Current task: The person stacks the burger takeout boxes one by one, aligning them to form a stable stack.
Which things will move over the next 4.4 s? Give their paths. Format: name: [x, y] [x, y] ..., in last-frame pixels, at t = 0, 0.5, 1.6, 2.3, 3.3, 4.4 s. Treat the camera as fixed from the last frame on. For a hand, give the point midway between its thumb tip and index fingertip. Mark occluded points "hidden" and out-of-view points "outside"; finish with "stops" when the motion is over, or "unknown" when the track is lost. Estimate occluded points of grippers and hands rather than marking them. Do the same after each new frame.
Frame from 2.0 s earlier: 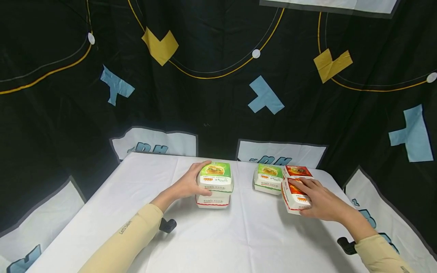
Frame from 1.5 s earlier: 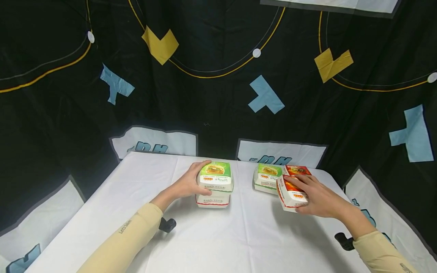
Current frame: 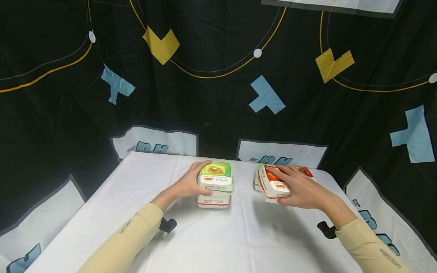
red and white burger box: [274, 183] [268, 179] [252, 171] [243, 167] [233, 166] [227, 166]
right hand: [266, 183] [260, 180] [244, 170] [235, 167] [225, 167] [221, 171]

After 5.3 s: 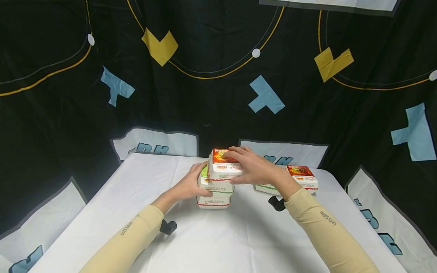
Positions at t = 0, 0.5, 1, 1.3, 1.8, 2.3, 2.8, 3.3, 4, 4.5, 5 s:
red and white burger box: [225, 165] [222, 164] [219, 165] [217, 165] [216, 165] [216, 165] stops
right hand: [221, 169] [217, 168] [214, 168] [212, 168] [210, 168] [210, 167] stops

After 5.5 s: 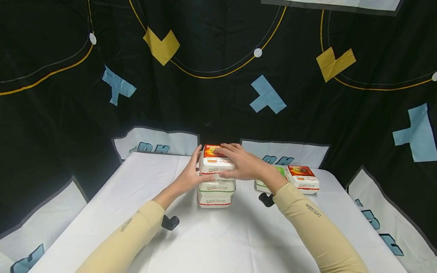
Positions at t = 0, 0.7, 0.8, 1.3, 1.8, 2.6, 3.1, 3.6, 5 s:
right hand: [211, 163] [211, 163] [212, 163] [219, 159] [232, 158] [250, 164] [254, 167] [258, 169] [261, 176]

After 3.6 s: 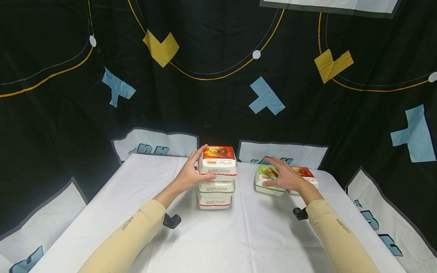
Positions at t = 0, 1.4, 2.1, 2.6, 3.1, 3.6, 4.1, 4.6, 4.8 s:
right hand: [257, 170] [261, 177] [261, 178] [261, 179] [261, 179] [260, 177] [259, 176] stops

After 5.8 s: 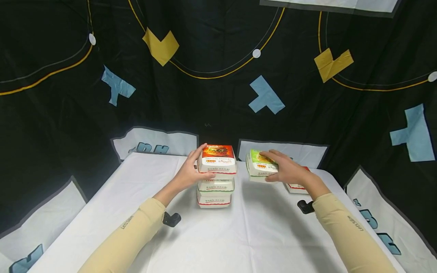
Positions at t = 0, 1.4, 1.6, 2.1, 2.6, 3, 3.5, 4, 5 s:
green and white burger box: [262, 165] [257, 155] [256, 154] [252, 150] [248, 147] [244, 147] [241, 146] [236, 145] [229, 144]
right hand: [257, 166] [252, 158] [251, 157] [248, 153] [244, 150] [240, 149] [237, 147] [233, 146] [226, 145]

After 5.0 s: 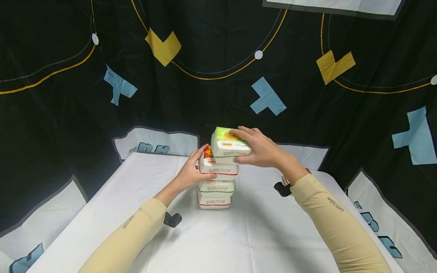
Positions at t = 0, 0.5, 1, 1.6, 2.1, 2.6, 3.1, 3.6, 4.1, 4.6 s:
green and white burger box: [231, 145] [227, 145] [225, 145] [223, 145] [221, 146] stops
left hand: [207, 159] [207, 159] [206, 159] [206, 159] [207, 159] [207, 160] [207, 160] [205, 155] [203, 143] [204, 143]
right hand: [227, 145] [223, 146] [221, 146] [219, 146] [217, 146] stops

